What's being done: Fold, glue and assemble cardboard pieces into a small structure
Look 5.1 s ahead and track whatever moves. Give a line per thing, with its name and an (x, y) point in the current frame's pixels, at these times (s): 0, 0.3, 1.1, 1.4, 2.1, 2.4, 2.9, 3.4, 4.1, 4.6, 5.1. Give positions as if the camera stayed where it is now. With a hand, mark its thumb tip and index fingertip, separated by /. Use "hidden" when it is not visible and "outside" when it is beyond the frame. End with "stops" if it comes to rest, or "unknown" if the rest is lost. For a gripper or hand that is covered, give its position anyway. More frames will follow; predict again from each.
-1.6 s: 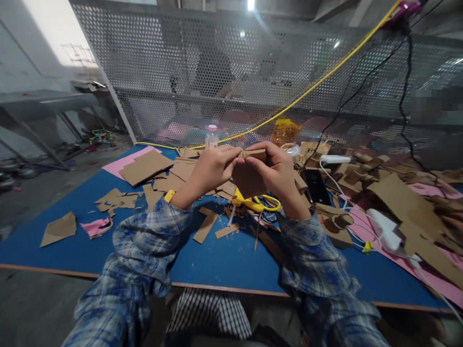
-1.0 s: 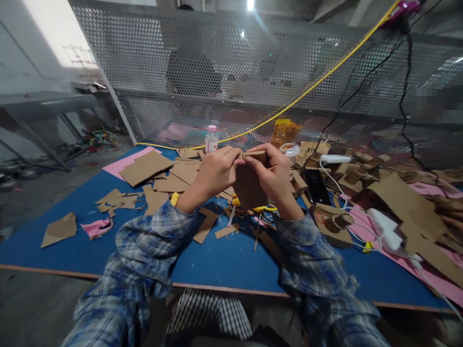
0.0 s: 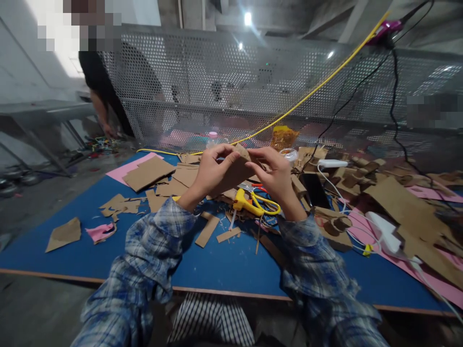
long folded brown cardboard strip: (234, 170) (238, 173) (238, 172) (237, 177) (229, 179) (239, 186) (238, 193) (239, 193) (240, 198) (239, 189) (239, 185)
left hand: (242, 151)/(239, 158) (239, 157)/(237, 166) (239, 160)/(243, 150) (238, 162)/(240, 160) (233, 152)/(231, 151) (239, 162)/(239, 155) (237, 166)/(241, 163) (237, 166)/(241, 166) (241, 168)/(240, 168) (240, 169)/(239, 168) (238, 167)/(236, 170)
right hand: (246, 163)/(245, 154) (241, 165)/(238, 159) (242, 166)/(237, 163) (239, 168)/(236, 167) (243, 168)/(244, 158) (246, 166)/(244, 158) (244, 166)/(240, 166) (244, 166)/(240, 168) (243, 167)/(240, 169) (250, 167)/(244, 169) (248, 168)/(240, 170)

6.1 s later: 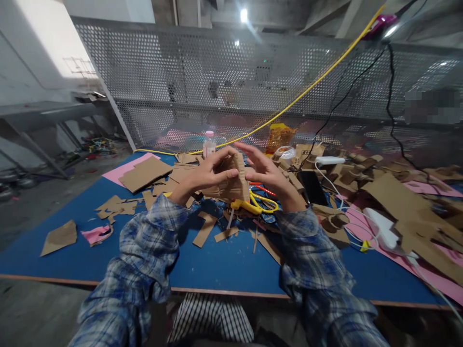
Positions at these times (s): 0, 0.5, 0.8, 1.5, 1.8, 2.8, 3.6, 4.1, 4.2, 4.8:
long folded brown cardboard strip: (229, 181) (239, 168) (234, 174) (243, 176) (223, 208) (244, 203) (241, 197) (238, 187) (238, 186) (252, 190)
left hand: (239, 172)/(240, 162) (231, 167)/(229, 165) (235, 167)/(242, 159) (241, 185)/(250, 164) (235, 185)/(247, 162) (236, 170)/(229, 171) (234, 162)/(229, 166) (227, 153)/(218, 161) (227, 152)/(218, 161) (236, 162)/(237, 161)
right hand: (245, 176)/(238, 150) (244, 167)/(248, 167) (255, 156)/(251, 159) (249, 171)/(245, 172) (243, 167)/(243, 169) (233, 178)/(244, 181) (233, 171)/(243, 177) (233, 175)/(236, 176) (234, 175)/(234, 175) (244, 164)/(245, 151)

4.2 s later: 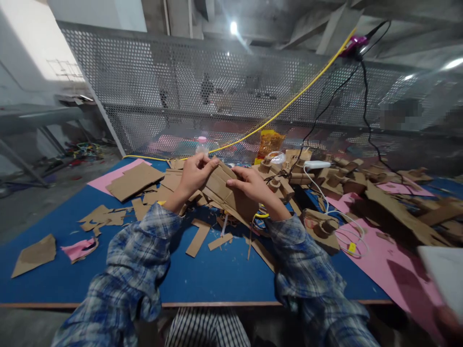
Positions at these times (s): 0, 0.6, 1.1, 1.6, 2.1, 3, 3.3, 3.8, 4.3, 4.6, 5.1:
long folded brown cardboard strip: (230, 193) (244, 196) (242, 199) (243, 201) (237, 203) (243, 196) (233, 178) (232, 184) (233, 184) (242, 193) (242, 195)
left hand: (219, 160)/(210, 169) (228, 169)/(229, 168) (231, 174)/(232, 173) (228, 175)/(229, 177) (229, 167)/(229, 174) (230, 174)/(233, 172) (227, 177)/(231, 176) (222, 181)/(228, 178) (224, 180)/(227, 182) (229, 172)/(231, 171) (232, 174)/(233, 174)
right hand: (227, 182)/(227, 182) (236, 171)/(237, 159) (236, 170)/(238, 167) (233, 172)/(237, 170) (234, 170)/(238, 169) (233, 172)/(233, 175) (233, 176)/(231, 176) (231, 178)/(231, 178) (233, 179)/(233, 180) (241, 168)/(239, 166) (240, 170)/(242, 170)

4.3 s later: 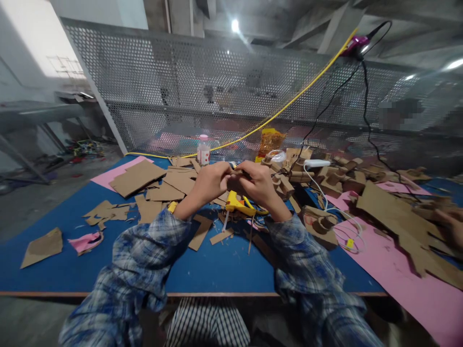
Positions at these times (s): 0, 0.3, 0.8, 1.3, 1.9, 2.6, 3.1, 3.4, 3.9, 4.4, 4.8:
long folded brown cardboard strip: (235, 180) (245, 189) (244, 190) (246, 192) (239, 176) (231, 180) (230, 177) stops
left hand: (227, 176)/(229, 179) (232, 168)/(234, 167) (235, 170)/(236, 170) (236, 171)/(235, 172) (232, 164)/(232, 160) (233, 171)/(232, 174) (232, 169)/(233, 166) (228, 167)/(232, 166) (222, 170)/(225, 172) (230, 172)/(230, 172) (228, 173)/(225, 178)
right hand: (236, 175)/(236, 177) (243, 164)/(241, 163) (243, 166)/(245, 166) (241, 164)/(243, 167) (246, 164)/(248, 160) (238, 172)/(233, 175) (237, 170)/(234, 172) (238, 169)/(233, 170) (238, 171)/(234, 177) (237, 169)/(231, 174) (236, 176)/(227, 177)

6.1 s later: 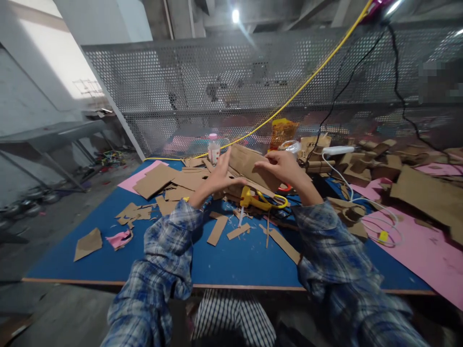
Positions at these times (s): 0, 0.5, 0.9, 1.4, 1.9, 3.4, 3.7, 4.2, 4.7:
long folded brown cardboard strip: (253, 169) (263, 179) (269, 182) (243, 170) (240, 173) (251, 186) (248, 184) (254, 195) (255, 187)
left hand: (245, 182)/(235, 150) (239, 188)/(243, 157) (233, 172)/(231, 174) (237, 163)/(238, 164) (241, 181)/(249, 163) (245, 163)/(238, 168) (243, 158)/(236, 163) (247, 165)/(238, 172) (245, 164)/(235, 171)
right hand: (255, 165)/(266, 171) (280, 178)/(282, 179) (279, 180)/(295, 181) (244, 171)/(247, 172) (254, 164)/(247, 165) (249, 165)/(249, 166) (249, 164)/(251, 165) (253, 162)/(262, 167) (258, 155)/(260, 164)

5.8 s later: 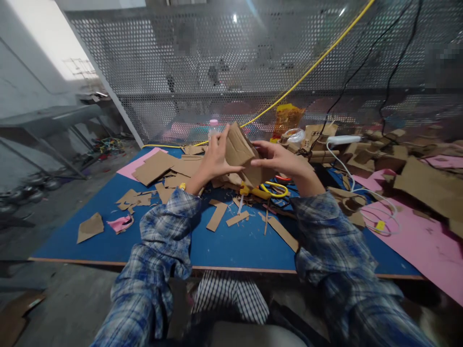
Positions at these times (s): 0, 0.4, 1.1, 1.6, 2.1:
long folded brown cardboard strip: (242, 155) (251, 151) (273, 142) (254, 134) (245, 181)
left hand: (247, 172)/(233, 126) (220, 146)/(225, 146) (235, 159)/(230, 145) (236, 156)/(236, 144) unknown
right hand: (251, 166)/(244, 147) (286, 146)/(291, 130) (257, 153)/(260, 154) (252, 162)/(250, 153) (251, 156)/(253, 161)

